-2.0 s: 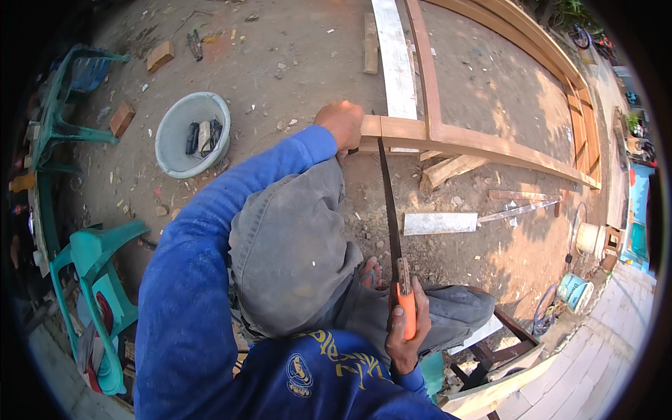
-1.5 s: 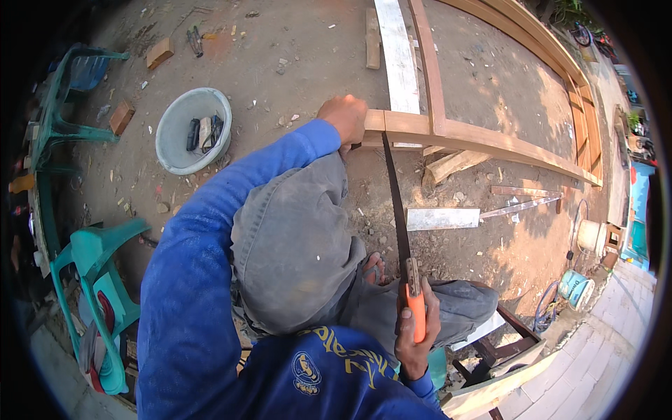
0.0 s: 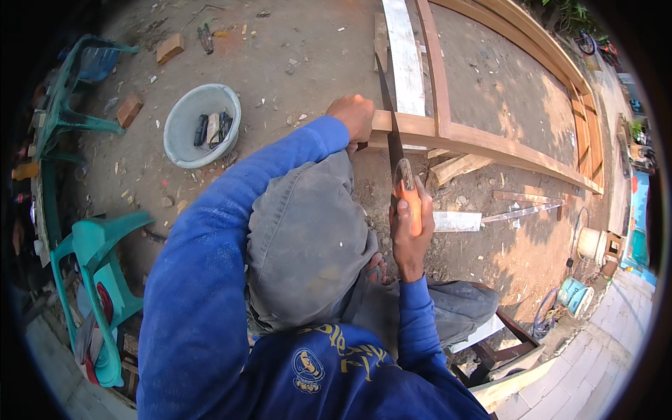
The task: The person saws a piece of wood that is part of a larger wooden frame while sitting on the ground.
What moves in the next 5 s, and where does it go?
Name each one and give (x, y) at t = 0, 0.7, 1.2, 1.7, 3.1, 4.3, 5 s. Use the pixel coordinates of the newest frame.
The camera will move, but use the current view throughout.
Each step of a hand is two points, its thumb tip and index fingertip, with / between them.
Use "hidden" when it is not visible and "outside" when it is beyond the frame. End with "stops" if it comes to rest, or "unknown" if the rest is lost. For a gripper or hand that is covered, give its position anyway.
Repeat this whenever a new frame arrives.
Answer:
hand saw with orange handle: (397, 153) (396, 208) (393, 127) (401, 119) (402, 221) (392, 145) (404, 219)
right hand: (405, 198)/(416, 177) (398, 261)/(413, 236) (391, 182)/(408, 160) (402, 168)/(412, 151) (405, 280)/(419, 255) (392, 204)/(409, 181) (409, 271)/(424, 243)

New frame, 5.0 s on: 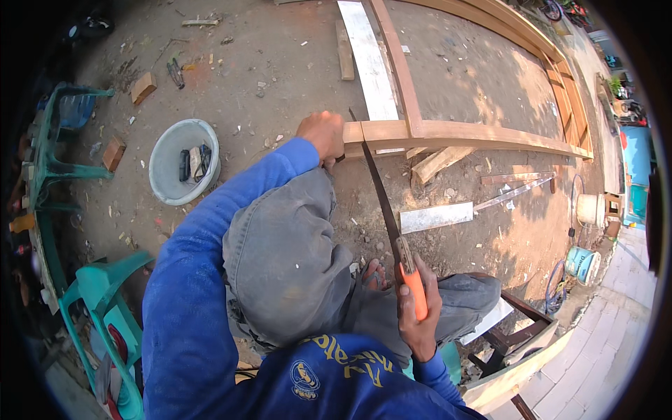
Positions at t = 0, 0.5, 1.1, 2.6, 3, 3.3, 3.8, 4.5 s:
hand saw with orange handle: (391, 225) (383, 196) (379, 219) (391, 234) (376, 184) (373, 153) (374, 174) (371, 131)
left hand: (331, 148)/(328, 143) (335, 148)/(331, 136) (330, 152)/(326, 140) (337, 150)/(332, 143) (332, 152)/(330, 138) (335, 149)/(333, 137) (337, 148)/(332, 136) (270, 144)/(274, 152)
right hand: (403, 274)/(415, 245) (391, 243)/(404, 216) (388, 274)/(401, 248) (401, 277)/(413, 249) (390, 239)/(402, 214) (383, 209)/(395, 185) (383, 230)/(397, 204) (382, 184)/(397, 162)

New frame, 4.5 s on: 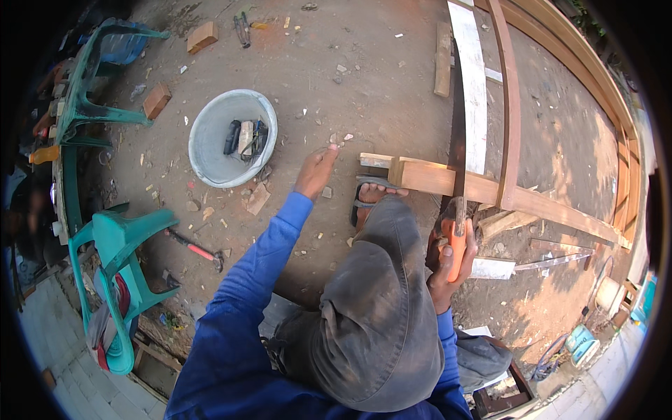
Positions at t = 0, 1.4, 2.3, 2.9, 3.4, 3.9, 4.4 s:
hand saw with orange handle: (459, 178) (450, 267) (470, 195) (469, 185) (452, 202) (453, 200) (474, 178)
left hand: (338, 144)/(338, 150) (421, 190)/(419, 149) (420, 177)/(421, 156) (425, 177)/(423, 159) (421, 180)/(421, 161) (417, 174)/(420, 158) (426, 177)/(428, 160)
right hand: (451, 246)/(472, 222) (438, 327)/(460, 301) (456, 245)/(476, 222) (453, 245)/(474, 225) (429, 271)/(450, 254) (438, 266)/(456, 245) (466, 236)/(477, 218)

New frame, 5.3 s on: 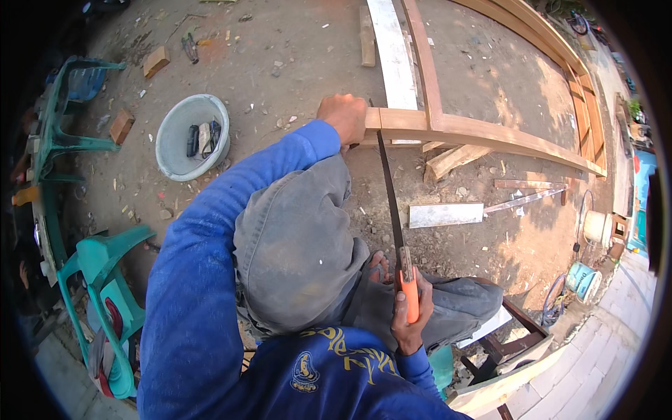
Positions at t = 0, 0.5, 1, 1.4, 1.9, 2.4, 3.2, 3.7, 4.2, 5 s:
hand saw with orange handle: (396, 225) (391, 226) (376, 129) (389, 149) (380, 105) (387, 113) (398, 185) (392, 160) (391, 134) (387, 127)
left hand: (353, 135)/(350, 119) (350, 133)/(347, 118) (350, 135)/(348, 114) (356, 130)/(357, 119) (354, 130)/(356, 118) (360, 130)/(361, 118) (358, 129)/(359, 118) (356, 131)/(358, 117) (360, 135)/(360, 118) (361, 125)/(364, 117)
right hand: (403, 284)/(415, 260) (395, 279)/(413, 256) (375, 183)/(390, 163) (396, 213)/(410, 189) (397, 151)/(404, 133) (400, 161)/(406, 145) (408, 247)/(414, 230) (402, 227)/(407, 211) (388, 180)/(399, 160) (407, 183)/(410, 171)

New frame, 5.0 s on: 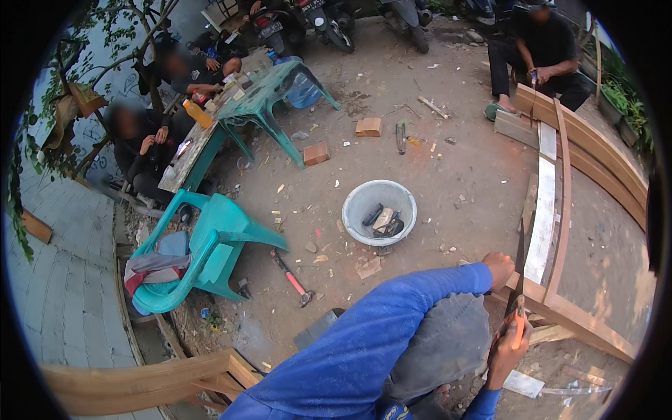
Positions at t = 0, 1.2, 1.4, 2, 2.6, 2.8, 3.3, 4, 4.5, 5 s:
hand saw with orange handle: (518, 288) (510, 321) (509, 323) (519, 293) (513, 298) (503, 355) (497, 360) (500, 327) (489, 347) (512, 295)
right hand: (510, 334)/(516, 327) (489, 378)/(502, 366) (491, 371)/(505, 362) (504, 332)/(517, 324) (509, 334)/(519, 323) (479, 402)/(500, 390) (474, 407)/(490, 395) (479, 372)/(495, 361) (460, 395)/(479, 385) (493, 334)/(508, 325)

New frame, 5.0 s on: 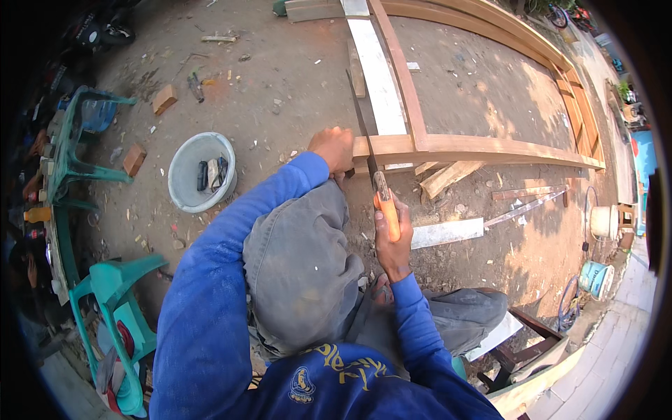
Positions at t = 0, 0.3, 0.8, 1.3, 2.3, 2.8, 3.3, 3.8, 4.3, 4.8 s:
hand saw with orange handle: (372, 164) (391, 229) (396, 249) (395, 249) (379, 189) (371, 148) (374, 137) (381, 148) (377, 172) (377, 189)
left hand: (344, 165)/(341, 149) (346, 162)/(344, 144) (349, 164)/(347, 149) (349, 161)/(347, 144) (344, 163)/(342, 146) (344, 163)/(344, 149) (348, 157)/(347, 145) (354, 158)/(354, 144) (348, 163)/(347, 147) (342, 163)/(339, 147)
right hand: (378, 214)/(390, 194) (399, 286)/(409, 266) (406, 311)/(418, 288) (405, 304)/(415, 283) (392, 243)/(398, 229) (383, 194)/(389, 182) (385, 186)/(393, 171) (385, 197)/(398, 181) (384, 228)/(397, 210) (385, 247)/(399, 226)

